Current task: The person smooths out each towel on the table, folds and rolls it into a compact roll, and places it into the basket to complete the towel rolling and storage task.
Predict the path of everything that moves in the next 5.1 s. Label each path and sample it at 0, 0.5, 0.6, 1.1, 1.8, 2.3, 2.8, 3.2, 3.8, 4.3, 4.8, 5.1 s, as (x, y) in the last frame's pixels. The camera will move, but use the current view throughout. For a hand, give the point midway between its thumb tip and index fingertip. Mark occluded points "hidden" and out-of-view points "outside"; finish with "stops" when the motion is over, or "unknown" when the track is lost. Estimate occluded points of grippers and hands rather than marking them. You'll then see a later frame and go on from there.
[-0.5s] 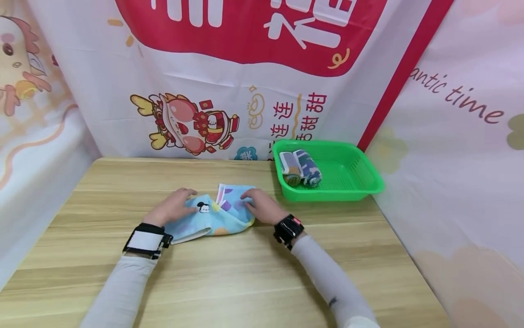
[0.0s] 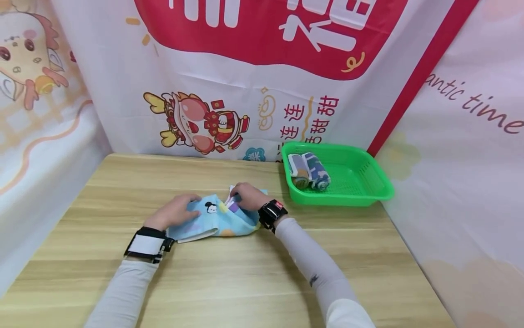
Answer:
light blue polka-dot towel: (219, 218) (224, 227) (226, 229) (228, 227) (230, 214) (233, 213) (225, 222) (225, 246) (222, 244) (229, 245) stops
left hand: (198, 205) (197, 208) (196, 209) (190, 196) (182, 197) (181, 200) (174, 205) (165, 229) (159, 233) (161, 229) (167, 206) (175, 199)
right hand: (230, 200) (248, 211) (252, 212) (265, 215) (285, 223) (290, 228) (301, 222) (303, 261) (281, 228) (292, 232) (292, 213) (287, 210)

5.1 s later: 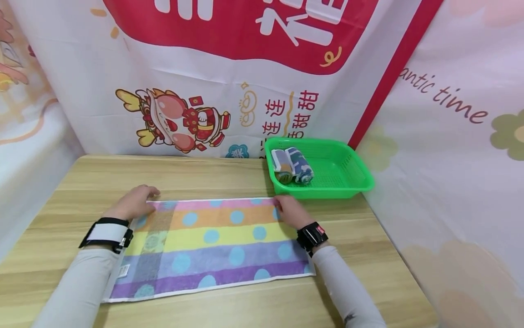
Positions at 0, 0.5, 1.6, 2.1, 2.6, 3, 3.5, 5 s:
light blue polka-dot towel: (212, 244) (211, 246) (217, 230) (220, 222) (220, 228) (214, 236) (214, 239) (240, 230)
left hand: (154, 201) (152, 207) (150, 187) (148, 190) (143, 215) (132, 241) (127, 262) (181, 227)
right hand: (272, 207) (273, 214) (286, 196) (291, 197) (291, 220) (291, 234) (292, 240) (297, 231)

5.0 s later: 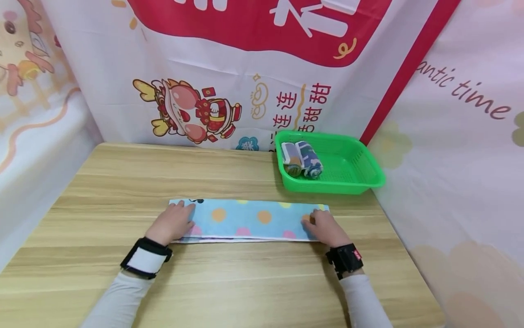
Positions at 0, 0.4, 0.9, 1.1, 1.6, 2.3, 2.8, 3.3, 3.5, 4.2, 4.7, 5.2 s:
light blue polka-dot towel: (248, 220) (257, 214) (261, 213) (261, 213) (262, 214) (269, 218) (257, 218) (250, 218) (253, 218) (248, 216) (248, 217) (252, 216)
left hand: (191, 215) (199, 212) (199, 210) (200, 209) (201, 212) (227, 207) (231, 198) (233, 196) (229, 205) (212, 214) (226, 205) (236, 220)
right hand: (304, 224) (312, 216) (328, 208) (329, 218) (327, 214) (315, 185) (257, 187) (229, 197) (224, 203) (258, 202) (258, 211) (256, 211)

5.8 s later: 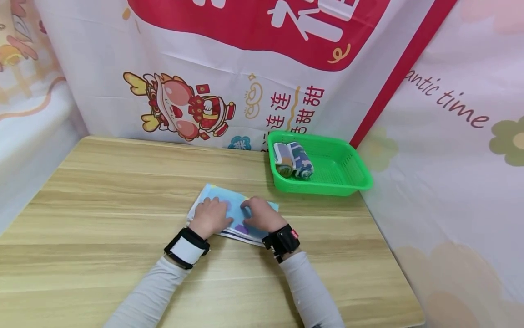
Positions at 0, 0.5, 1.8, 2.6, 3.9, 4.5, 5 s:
light blue polka-dot towel: (234, 214) (225, 213) (219, 196) (219, 199) (226, 197) (226, 194) (226, 189)
left hand: (225, 217) (218, 205) (215, 211) (209, 214) (218, 197) (221, 199) (222, 188)
right hand: (238, 214) (225, 221) (217, 222) (222, 217) (227, 210) (228, 201) (228, 195)

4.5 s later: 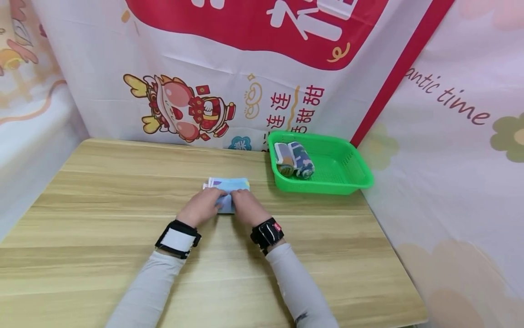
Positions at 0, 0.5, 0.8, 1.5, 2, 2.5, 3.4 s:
light blue polka-dot towel: (227, 194) (227, 190) (226, 187) (226, 189) (224, 183) (279, 151) hidden
left hand: (222, 200) (223, 188) (221, 186) (221, 182) (206, 176) (198, 180) unknown
right hand: (230, 201) (229, 196) (227, 189) (225, 188) (228, 188) (281, 155) unknown

